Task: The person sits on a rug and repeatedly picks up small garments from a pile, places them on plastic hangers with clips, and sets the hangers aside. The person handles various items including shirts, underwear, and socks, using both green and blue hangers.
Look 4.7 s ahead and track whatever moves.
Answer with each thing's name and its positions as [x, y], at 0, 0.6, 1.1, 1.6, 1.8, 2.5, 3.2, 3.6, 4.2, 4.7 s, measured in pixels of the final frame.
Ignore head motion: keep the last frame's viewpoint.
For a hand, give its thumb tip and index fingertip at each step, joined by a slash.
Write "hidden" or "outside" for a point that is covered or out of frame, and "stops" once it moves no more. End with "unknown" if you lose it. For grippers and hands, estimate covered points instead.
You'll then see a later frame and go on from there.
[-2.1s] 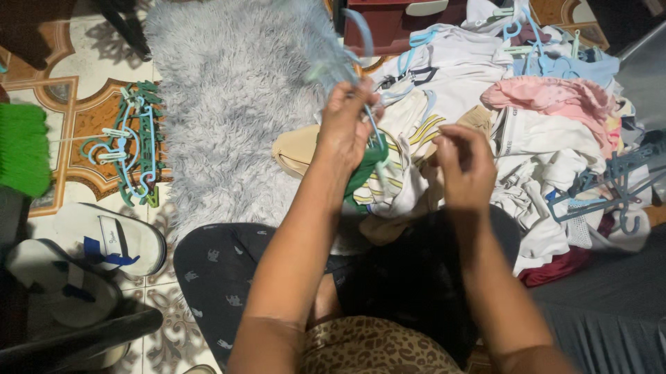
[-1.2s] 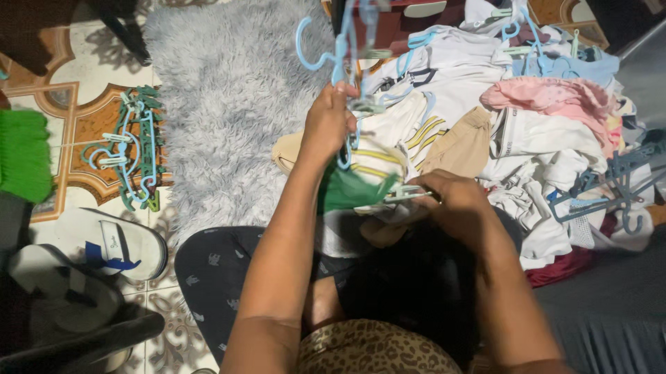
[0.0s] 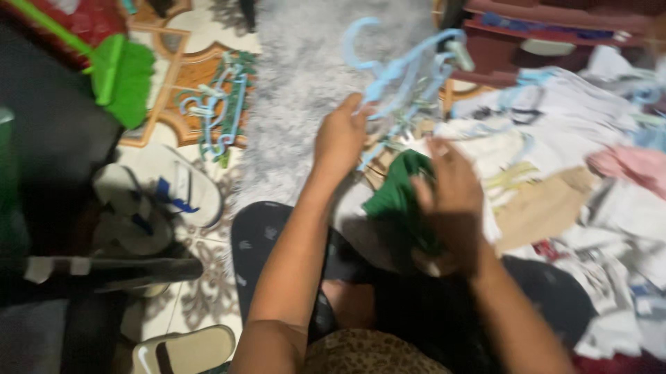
light blue clip hanger: [395, 83] [250, 130] [249, 90] [211, 67] [216, 101] stops
green underwear: [398, 189] [369, 164] [369, 164] [369, 164] [369, 164] [425, 200] [425, 141] [408, 166] stops
white garment with yellow stripes: [452, 195] [438, 187] [438, 187] [438, 187] [438, 187] [446, 212] [454, 142] [444, 163] stops
beige bra: [368, 150] [368, 150] [368, 150] [368, 150] [368, 150] [368, 150] [338, 87] [311, 112] stops
white garment with light blue trim: [489, 151] [489, 151] [489, 151] [489, 151] [489, 151] [489, 151] [431, 81] [466, 105] stops
tan garment: [541, 206] [541, 206] [541, 206] [541, 206] [541, 206] [541, 206] [477, 133] [465, 146] stops
pink underwear: [633, 166] [633, 166] [633, 166] [633, 166] [633, 166] [633, 166] [633, 166] [633, 166] [644, 205] [621, 224]
white underwear: [661, 223] [661, 223] [661, 223] [661, 223] [661, 223] [661, 223] [661, 223] outside [556, 229] [585, 250]
left hand: [363, 112]/[367, 105] [239, 116]/[216, 101] [236, 105]/[209, 84] [196, 116]/[171, 87] [218, 113]/[188, 96] [435, 213]/[404, 177] [426, 155]/[400, 107] [558, 218]/[571, 173] [511, 196]/[510, 189] [566, 237]/[572, 200]
right hand: [415, 182]/[426, 143] [275, 200]/[277, 177] [261, 96]/[261, 89] [255, 76]/[264, 67] [286, 120]/[294, 99] [439, 212]/[467, 189] [468, 153]/[488, 124] [611, 211]/[644, 188] [619, 264]/[634, 243] outside

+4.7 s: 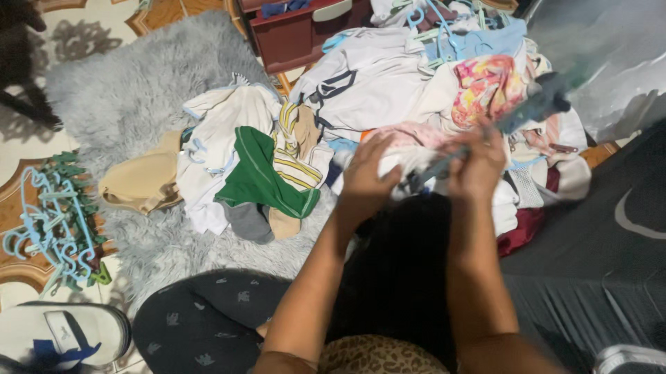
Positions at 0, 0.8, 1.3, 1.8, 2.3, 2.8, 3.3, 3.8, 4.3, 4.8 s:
dark blue-grey clip hanger: [494, 130] [266, 112] [294, 115] [287, 104] [280, 140] [284, 127] [290, 113] [310, 115] [302, 62] [312, 79]
pink underwear: [416, 137] [260, 104] [228, 180] [268, 180] [282, 188] [281, 190] [284, 186] [291, 181] [291, 161] [310, 155]
pink and yellow floral underwear: [489, 91] [198, 80] [210, 150] [250, 157] [285, 163] [277, 173] [286, 170] [212, 157] stops
white underwear: [411, 168] [274, 209] [293, 243] [266, 238] [283, 238] [281, 238] [291, 234] [292, 232] [284, 225] [295, 225]
grey and blue sock: hidden [307, 182] [369, 198] [365, 206] [352, 187] [348, 186] [345, 192] [347, 190] stops
left hand: [395, 166]/[383, 135] [226, 103]/[237, 103] [280, 144]/[274, 133] [253, 126]/[252, 103] [262, 146]/[263, 128] [258, 139]/[257, 122] [267, 133]/[266, 112] [287, 129]/[288, 109] [282, 84]/[279, 60] [283, 120]/[281, 91]
right hand: [470, 136]/[475, 125] [320, 89]/[293, 80] [299, 192]/[291, 181] [384, 106]/[376, 88] [360, 114]/[338, 114] [354, 110]/[347, 105] [307, 157]/[299, 141] [313, 148]/[303, 131] [322, 118]/[304, 102] [317, 120]/[314, 122]

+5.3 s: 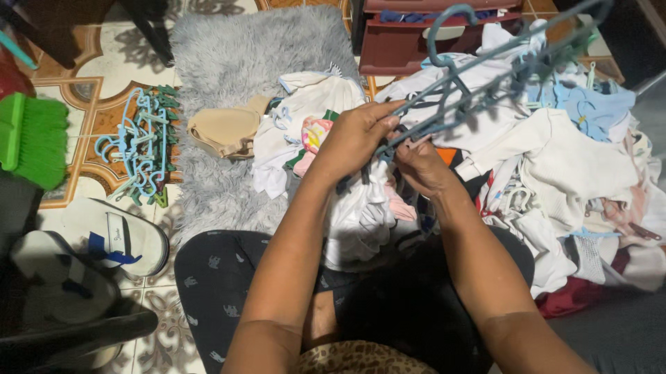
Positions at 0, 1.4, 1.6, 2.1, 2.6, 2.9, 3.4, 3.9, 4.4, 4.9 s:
dark blue-grey clip hanger: [479, 85] [499, 47] [499, 48] [464, 34] [285, 73] [232, 80] [141, 110] [139, 124] [133, 126] [138, 133]
white underwear: [359, 218] [370, 212] [369, 193] stops
left hand: [393, 121]/[403, 102] [422, 86]/[428, 61] [421, 82]/[427, 53] [399, 82]/[402, 52] [263, 124]/[257, 102] [242, 144]/[214, 128] [205, 116]/[183, 125] [127, 128]/[104, 130] [116, 131]/[116, 119] [114, 113]/[145, 108]
right hand: [402, 146]/[387, 132] [405, 135]/[405, 156] [410, 134]/[397, 142] [369, 162]/[365, 154] [292, 171]/[286, 168] [278, 173]/[273, 168] [293, 153]/[290, 137] [271, 176]/[263, 154] [283, 198]/[272, 179] [285, 199]/[273, 183]

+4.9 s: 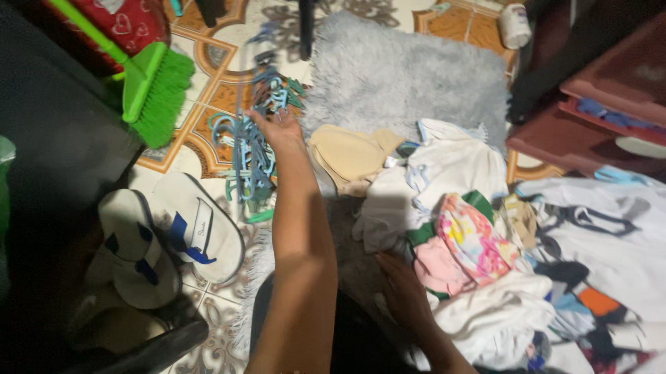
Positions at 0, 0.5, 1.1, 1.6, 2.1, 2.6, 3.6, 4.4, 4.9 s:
dark blue-grey clip hanger: [255, 135] [263, 155] stops
green underwear: [476, 206] [476, 206] [517, 154] [514, 177] [546, 175] [536, 273] hidden hidden hidden
beige bra: [349, 156] [349, 156] [349, 156] [349, 156] [383, 187] [433, 229] outside outside outside
white garment with light blue trim: [442, 171] [442, 171] [442, 171] [439, 173] [455, 206] [522, 244] hidden hidden hidden
tan garment: [520, 221] [520, 221] hidden hidden hidden [559, 254] hidden hidden hidden
pink underwear: [439, 265] [439, 265] [463, 234] [475, 235] [507, 275] outside hidden hidden hidden
pink and yellow floral underwear: [473, 239] [473, 239] [520, 207] [538, 223] [584, 246] outside outside stops
white underwear: [494, 317] [494, 317] [503, 291] [491, 306] [528, 334] outside outside stops
left hand: [244, 111]/[269, 110] [410, 229]/[382, 209] [481, 243]/[454, 216] [455, 226]/[418, 182] [482, 267]/[462, 232] [509, 323]/[484, 281] outside outside outside
right hand: [386, 280]/[381, 258] [499, 300]/[563, 296] [506, 263]/[517, 246] [514, 269]/[546, 256] [586, 305]/[590, 305] outside/[657, 358] outside outside outside

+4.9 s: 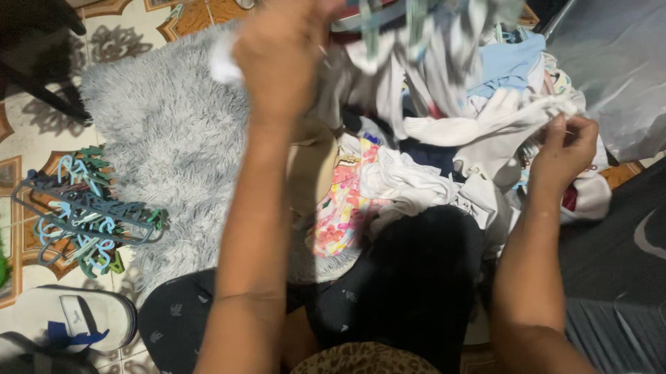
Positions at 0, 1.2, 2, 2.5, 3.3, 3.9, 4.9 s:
light blue clip hanger: [375, 16] [350, 76] [367, 89] [355, 81] [376, 95] [375, 105] [374, 92]
bunch of small white baby clothes: [385, 68] [359, 146] [364, 154] [360, 152] [356, 161] [357, 166] [360, 160]
left hand: [329, 9]/[316, 11] [282, 82]/[280, 86] [316, 89]/[304, 90] [307, 83]/[297, 85] [338, 94]/[328, 90] [323, 94]/[323, 100] [328, 90]/[324, 93]
right hand: [545, 121]/[549, 124] [493, 71]/[472, 63] [514, 60]/[513, 53] [440, 100]/[466, 56] [396, 120]/[398, 99] [413, 136]/[413, 132] [416, 151]/[424, 123]

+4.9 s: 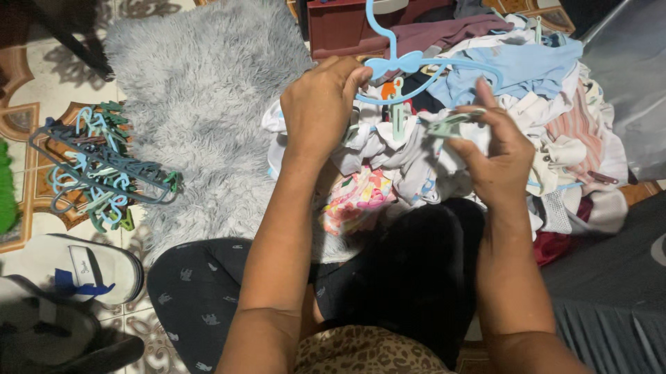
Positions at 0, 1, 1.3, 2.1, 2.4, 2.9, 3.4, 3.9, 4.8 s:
light blue clip hanger: [414, 77] [431, 81] [435, 86] [445, 87] [435, 101] [427, 86] [449, 87] [462, 85] [452, 81]
bunch of small white baby clothes: [385, 148] [394, 150] [396, 153] [384, 148] [384, 154] [385, 149] [393, 155] [397, 156] [390, 149]
left hand: [366, 70]/[360, 73] [385, 73]/[379, 75] [389, 78]/[378, 75] [401, 77]/[392, 77] [400, 91]/[396, 93] [391, 79]/[381, 80] [400, 72]/[392, 75] [417, 73]/[407, 80] [410, 71]/[404, 79]
right hand: [447, 143]/[459, 114] [448, 127]/[460, 105] [453, 115]/[460, 106] [417, 123]/[418, 115] [425, 130]/[427, 124] [505, 136]/[518, 125] [442, 141]/[452, 118] [450, 129]/[467, 109] [441, 143]/[443, 137]

